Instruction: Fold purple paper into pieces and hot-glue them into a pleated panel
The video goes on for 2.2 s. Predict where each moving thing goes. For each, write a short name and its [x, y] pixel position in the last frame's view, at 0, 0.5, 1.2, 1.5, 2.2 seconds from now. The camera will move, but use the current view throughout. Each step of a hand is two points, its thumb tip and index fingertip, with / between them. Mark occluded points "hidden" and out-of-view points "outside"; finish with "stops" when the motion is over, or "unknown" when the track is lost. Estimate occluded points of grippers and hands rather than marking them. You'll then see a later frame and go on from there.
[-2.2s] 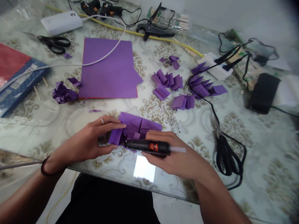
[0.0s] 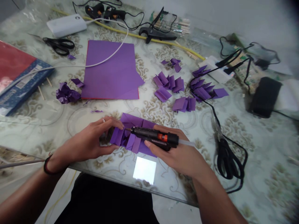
left hand: [117, 143]/[123, 130] [118, 144]/[124, 131] [113, 154]/[128, 139] [111, 154]/[129, 138] [110, 152]/[125, 146]
right hand: [145, 139]/[151, 147] [168, 127]/[168, 135] [179, 142]/[178, 148] [180, 146]/[179, 150] [180, 146]/[177, 147]

